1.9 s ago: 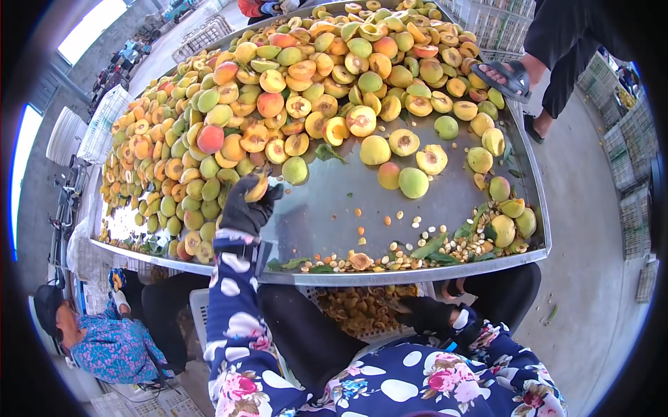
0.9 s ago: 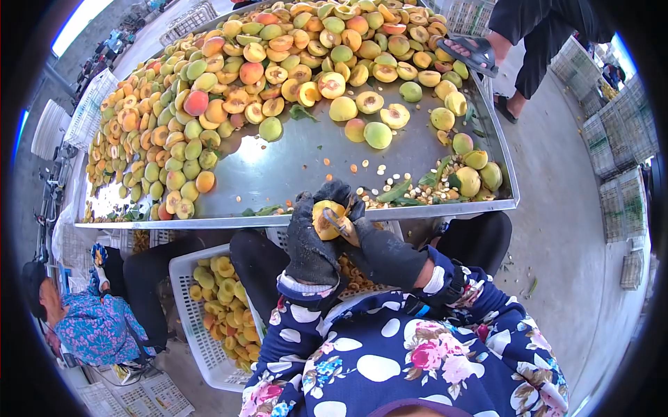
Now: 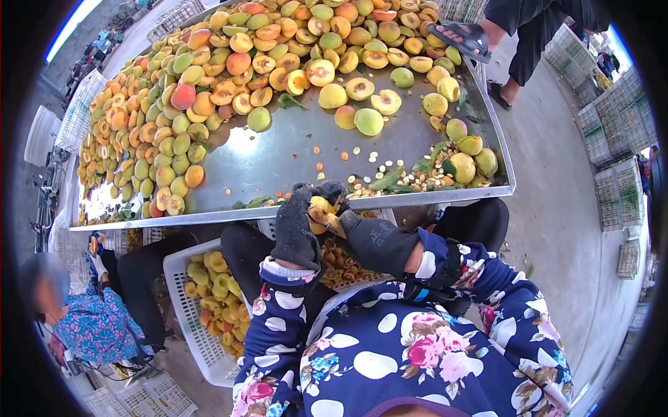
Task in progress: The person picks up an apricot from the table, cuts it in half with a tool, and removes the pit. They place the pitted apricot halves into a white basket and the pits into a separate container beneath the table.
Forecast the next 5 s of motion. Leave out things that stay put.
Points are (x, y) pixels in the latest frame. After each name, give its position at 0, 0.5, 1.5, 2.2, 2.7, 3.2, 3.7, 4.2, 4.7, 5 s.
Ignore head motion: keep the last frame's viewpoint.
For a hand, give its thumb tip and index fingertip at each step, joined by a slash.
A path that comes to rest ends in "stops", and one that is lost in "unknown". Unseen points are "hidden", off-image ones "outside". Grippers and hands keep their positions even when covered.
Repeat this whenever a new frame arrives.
wooden-handled pitting knife: (333, 222) (328, 228) (332, 238) (338, 253) (351, 248) (349, 239) (347, 230) (345, 220) (333, 224) (332, 232)
yellow-orange apricot half: (320, 213) (319, 216) (324, 223) (330, 233) (309, 240) hidden hidden hidden hidden hidden
green-skinned apricot half: (259, 119) (259, 119) (259, 119) (259, 119) (259, 119) (259, 119) (267, 120) (293, 197) (313, 222) (316, 228)
left hand: (332, 213)/(335, 194) (322, 208)/(323, 194) (307, 205)/(327, 196) (322, 219)/(333, 209) (307, 224)/(304, 207) (205, 212)/(204, 205) (272, 121)/(267, 112) (269, 171)/(309, 166) (298, 204)/(325, 189) (331, 214)/(326, 195)
right hand: (347, 240)/(345, 226) (339, 248)/(335, 233) (334, 260)/(332, 260) (343, 275)/(336, 266) (364, 274)/(354, 274) (368, 274)/(367, 260) (370, 261)/(372, 253) (351, 247)/(348, 228) (339, 249)/(337, 221) (338, 253)/(331, 227)

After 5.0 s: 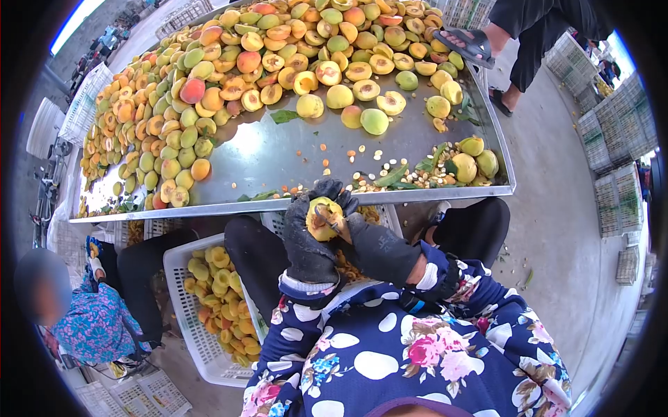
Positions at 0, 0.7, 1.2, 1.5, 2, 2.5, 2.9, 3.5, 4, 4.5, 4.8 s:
wooden-handled pitting knife: (338, 224) (333, 235) (330, 234) (321, 232) (358, 229) (370, 248) (377, 258) (343, 224) (347, 235) (355, 214) (359, 206)
green-skinned apricot half: (324, 218) (320, 222) (319, 221) (312, 214) (303, 218) hidden hidden hidden hidden hidden hidden
orange apricot half: (200, 169) (200, 169) (200, 169) (200, 169) (200, 169) (200, 169) (224, 180) (287, 207) (326, 230) (328, 225) (336, 231)
left hand: (339, 204)/(335, 186) (329, 216)/(332, 201) (325, 214)/(328, 204) (297, 206)/(311, 189) (318, 212)/(318, 207) (195, 258)/(193, 252) (211, 161)/(201, 151) (273, 186)/(300, 175) (318, 211)/(333, 203) (335, 219)/(321, 187) (349, 243)/(339, 207)
right hand: (343, 245)/(337, 220) (342, 260)/(342, 240) (339, 259)/(338, 252) (326, 255)/(320, 257) (362, 250)/(351, 253) (376, 275)/(378, 265) (373, 267)/(375, 260) (346, 247)/(340, 236) (350, 257)/(341, 260) (347, 235)/(341, 231) (353, 231)/(347, 219)

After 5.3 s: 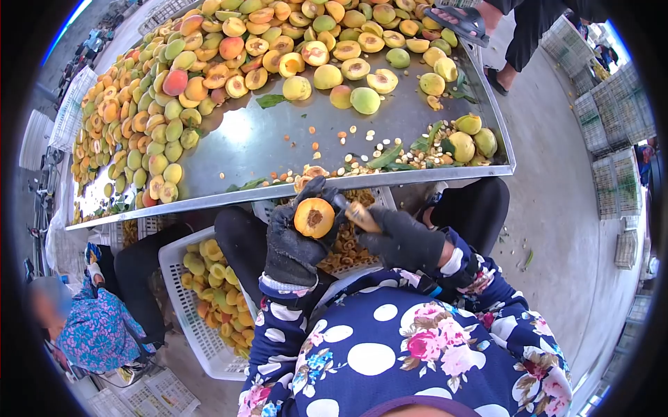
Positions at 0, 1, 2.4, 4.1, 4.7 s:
wooden-handled pitting knife: (360, 217) (342, 236) (345, 238) (348, 207) (364, 236)
orange apricot half: (314, 218) (327, 226) (333, 221) (343, 224) (222, 276)
left hand: (324, 214)/(328, 187) (340, 226)/(334, 200) (332, 214)/(335, 200) (327, 210)/(350, 204) (207, 266)/(220, 240)
right hand: (360, 237)/(361, 223) (348, 256)/(352, 238) (351, 262)/(349, 255) (340, 235)/(349, 211) (369, 251)/(371, 240)

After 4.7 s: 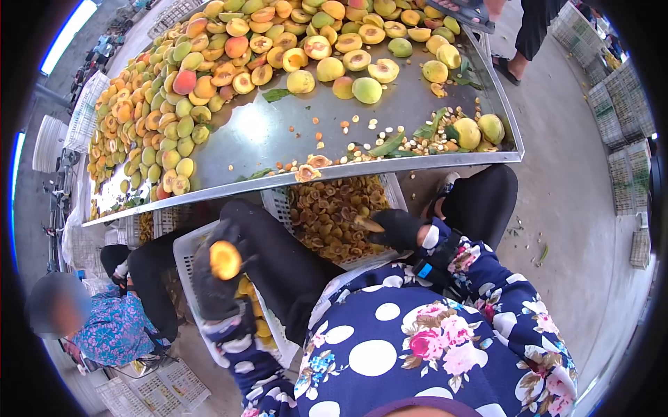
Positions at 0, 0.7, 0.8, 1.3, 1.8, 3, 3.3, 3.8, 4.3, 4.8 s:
wooden-handled pitting knife: (368, 225) (381, 232) (377, 233) (373, 223) (366, 210) hidden hidden hidden hidden (366, 223)
pitted yellow apricot half: (301, 82) (301, 82) (301, 82) (308, 74) (303, 106) hidden hidden hidden hidden hidden
pitted yellow-orange apricot half: (295, 59) (295, 59) (295, 59) (295, 59) (295, 59) (304, 76) (248, 93) hidden hidden hidden
large yellow apricot half: (330, 69) (330, 69) (330, 69) (330, 69) (330, 69) (330, 69) (330, 69) (330, 69) (338, 67) (300, 110)
left hand: (208, 248)/(222, 225) (348, 222)/(332, 182) (339, 237)/(329, 209) (315, 83)/(310, 63) (287, 88)/(313, 83) (307, 72)/(306, 61) (247, 90)/(251, 82) (197, 219)/(192, 213) (348, 71)/(337, 56) (277, 82)/(317, 83)
right hand: (373, 240)/(376, 229) (380, 244)/(382, 236) (381, 245)/(379, 237) (382, 240)/(377, 229) (371, 226)/(373, 222) (382, 228)/(371, 217) (384, 227)/(381, 219) (385, 238)/(382, 231) (384, 234)/(380, 226) (381, 239)/(375, 230)

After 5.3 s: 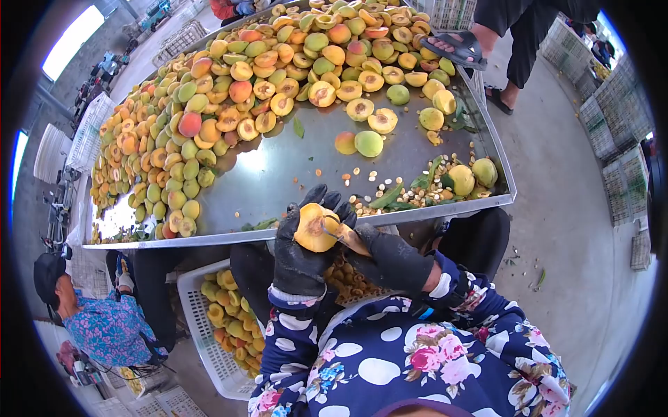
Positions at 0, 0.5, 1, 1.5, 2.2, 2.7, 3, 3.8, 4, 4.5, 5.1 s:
wooden-handled pitting knife: (349, 237) (338, 240) (334, 252) (329, 254) (320, 262) (318, 265) (322, 264) (324, 266) (321, 270) (318, 273) (312, 274)
large yellow apricot half: (316, 227) (319, 236) (317, 241) (315, 241) (310, 245) stops
left hand: (292, 206)/(323, 191) (305, 225)/(318, 205) (315, 228)/(320, 213) (316, 231)/(317, 213) (293, 238)/(302, 217) (305, 239)/(308, 220) (311, 238)/(310, 221) (309, 244)/(310, 229) (311, 248)/(305, 239) (297, 239)/(307, 230) (298, 244)/(298, 232)
right hand: (352, 258)/(348, 239) (346, 262)/(333, 236) (340, 272)/(338, 253) (333, 279)/(335, 268) (322, 282)/(322, 270) (319, 287)/(320, 287) (325, 285)/(324, 272) (328, 286)/(327, 276) (319, 294)/(318, 285) (317, 295)/(317, 292) (310, 292)/(314, 296)

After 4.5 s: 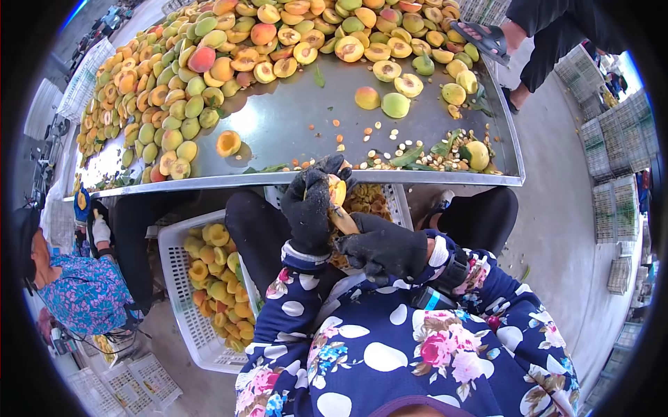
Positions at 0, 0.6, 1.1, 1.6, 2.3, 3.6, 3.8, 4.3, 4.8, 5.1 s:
wooden-handled pitting knife: (342, 220) (336, 221) (333, 219) (377, 243) (389, 239) (408, 206) (399, 201) (380, 209) (375, 222) (381, 220)
large yellow apricot half: (335, 192) (332, 195) (314, 195) (208, 266) hidden hidden hidden hidden hidden hidden
pitted orange apricot half: (229, 144) (229, 144) (229, 144) (229, 144) (241, 125) hidden hidden hidden hidden hidden
red-blushed yellow apricot half: (367, 98) (367, 98) (367, 98) (367, 98) (367, 98) (345, 150) (356, 177) (360, 193) (364, 205) (367, 198)
left hand: (323, 178)/(333, 171) (318, 188)/(319, 175) (295, 185)/(308, 169) (200, 250)/(196, 242) (223, 148)/(226, 137) (335, 116)/(373, 128) (343, 144)/(380, 148) (381, 198)/(386, 172) (377, 216)/(381, 194) (365, 183)/(381, 178)
right hand: (341, 245)/(337, 243) (332, 241)/(335, 248) (337, 232)/(335, 224) (386, 256)/(386, 244) (389, 250)/(389, 240) (413, 230)/(405, 224) (404, 229)/(402, 212) (386, 230)/(387, 211) (386, 245)/(387, 228) (387, 247)/(383, 242)

